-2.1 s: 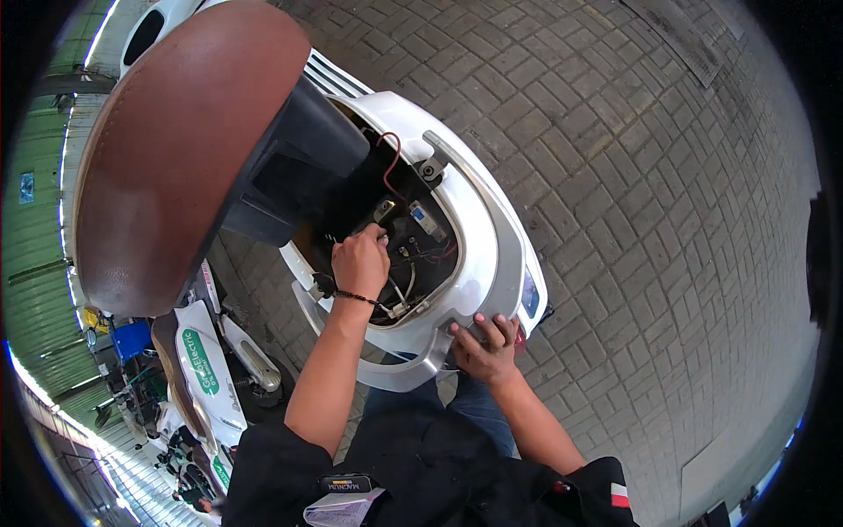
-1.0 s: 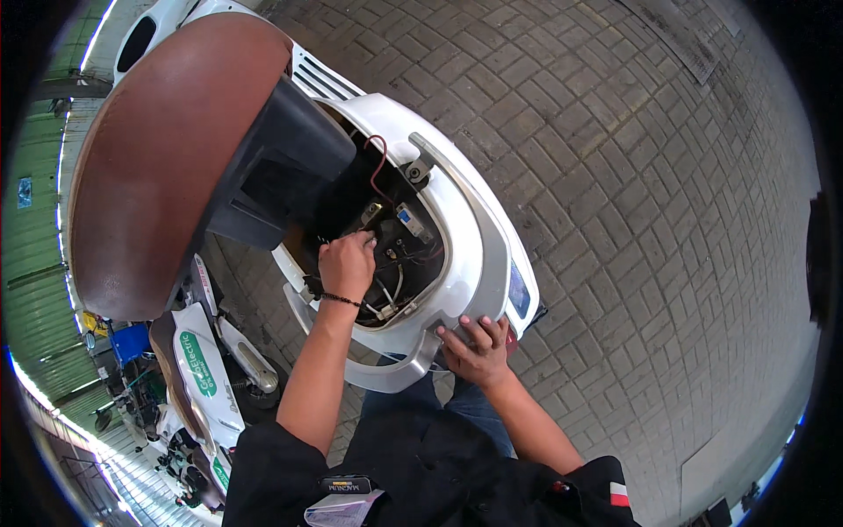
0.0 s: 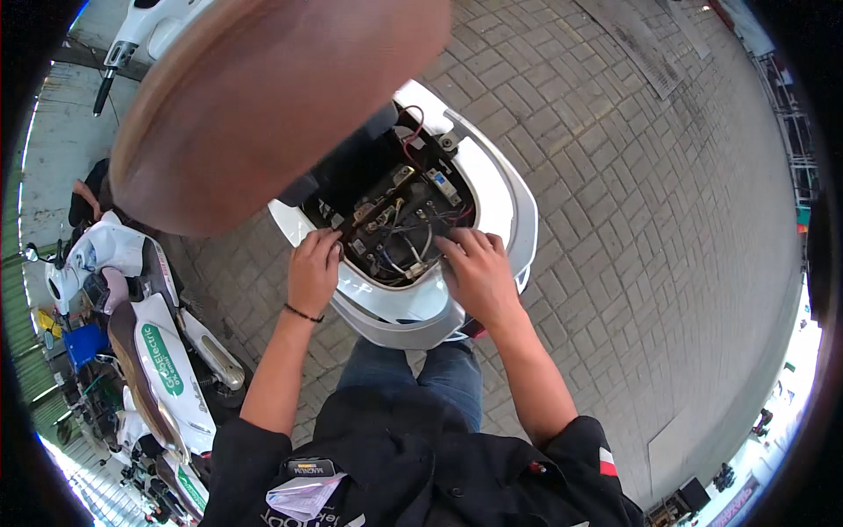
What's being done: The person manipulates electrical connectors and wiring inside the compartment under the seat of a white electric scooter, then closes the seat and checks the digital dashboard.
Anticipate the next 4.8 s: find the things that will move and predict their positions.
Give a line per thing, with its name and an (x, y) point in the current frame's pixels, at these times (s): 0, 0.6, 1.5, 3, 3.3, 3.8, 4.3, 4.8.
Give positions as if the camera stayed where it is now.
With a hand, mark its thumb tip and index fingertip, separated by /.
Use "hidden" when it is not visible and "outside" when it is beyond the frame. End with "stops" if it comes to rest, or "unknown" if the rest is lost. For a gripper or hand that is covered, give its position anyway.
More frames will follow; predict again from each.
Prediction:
white wiring connector: (415, 270) hidden hidden hidden (399, 249) (408, 267) (408, 260) (409, 254)
left hand: (338, 249)/(342, 234) (346, 260)/(349, 240) (346, 260)/(350, 247) (408, 273)/(419, 252) (394, 257)/(406, 237) (391, 267)/(407, 254) (404, 271)/(420, 250) (403, 254)/(408, 241)
right hand: (445, 263)/(444, 243) (435, 225)/(437, 216) (456, 201)/(440, 169) (503, 221)/(526, 194) (504, 219)/(528, 195) (504, 218)/(527, 195) (502, 215)/(525, 194) (429, 272)/(423, 246)

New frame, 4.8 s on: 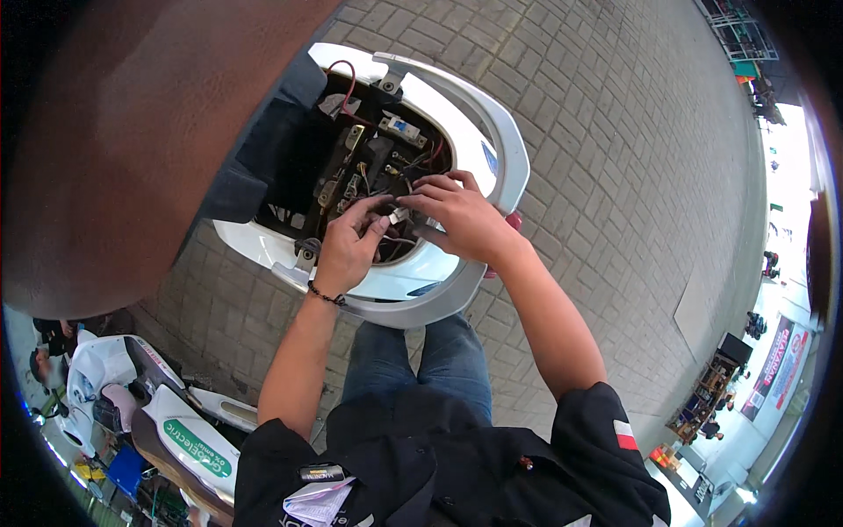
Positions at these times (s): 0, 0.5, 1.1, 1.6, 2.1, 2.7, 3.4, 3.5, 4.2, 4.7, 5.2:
white wiring connector: (398, 216) (402, 206) (403, 208) (420, 179) (400, 159) (393, 203) (402, 217) stops
left hand: (390, 220)/(388, 205) (393, 209)/(391, 212) (376, 224)/(373, 211) (301, 226)/(297, 208) (281, 207)/(280, 199) (388, 231)/(375, 209) (416, 217)/(405, 216) (419, 219)/(406, 217) (408, 222)/(399, 222) (405, 212)/(396, 218) (402, 218)/(393, 224)
right hand: (424, 228)/(407, 202) (424, 218)/(413, 198) (422, 221)/(407, 190) (426, 195)/(429, 171) (420, 176)/(422, 153) (424, 202)/(409, 187) (434, 213)/(419, 203) (434, 214)/(420, 203) (427, 219)/(420, 210) (422, 211)/(415, 202) (422, 218)/(413, 205)

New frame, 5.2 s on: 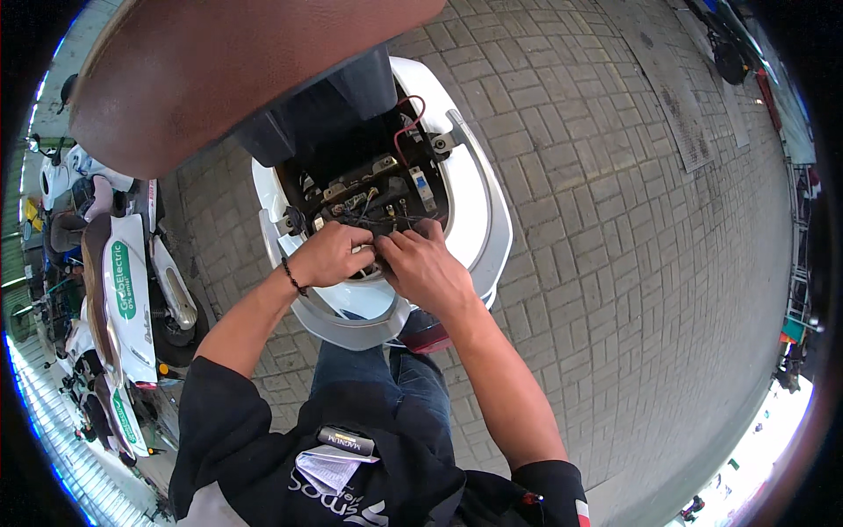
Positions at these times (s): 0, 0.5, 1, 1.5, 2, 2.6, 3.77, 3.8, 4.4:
white wiring connector: (369, 249) (379, 250) (388, 255) (353, 242) hidden hidden hidden hidden hidden
left hand: (370, 254)/(363, 252) (323, 258)/(318, 252) (334, 279)/(336, 269) (274, 261)/(277, 247) (300, 240)/(312, 217) (233, 324)/(232, 312) (257, 92)/(266, 97) (254, 69)/(263, 75) outside
right hand: (384, 265)/(385, 251) (387, 258)/(387, 247) (392, 271)/(394, 238) (350, 264)/(356, 249) (344, 290)/(360, 283) (341, 307)/(358, 286) (404, 331)/(446, 346) (404, 328)/(443, 343) (416, 348)/(437, 367)

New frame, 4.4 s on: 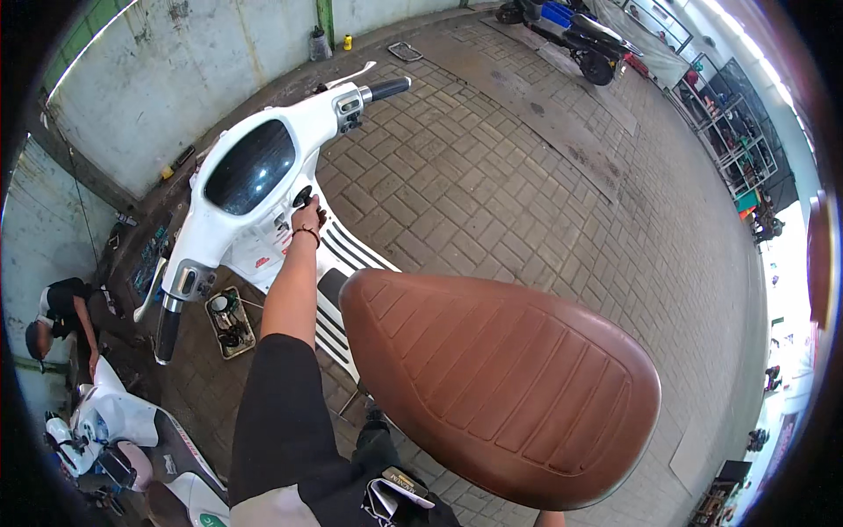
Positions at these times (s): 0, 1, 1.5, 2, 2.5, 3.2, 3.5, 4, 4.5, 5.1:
left hand: (315, 193)/(316, 201) (160, 264)/(141, 243) (171, 258)/(156, 244) (170, 262)/(148, 245) (176, 272)/(156, 252) (194, 292)/(169, 269) stops

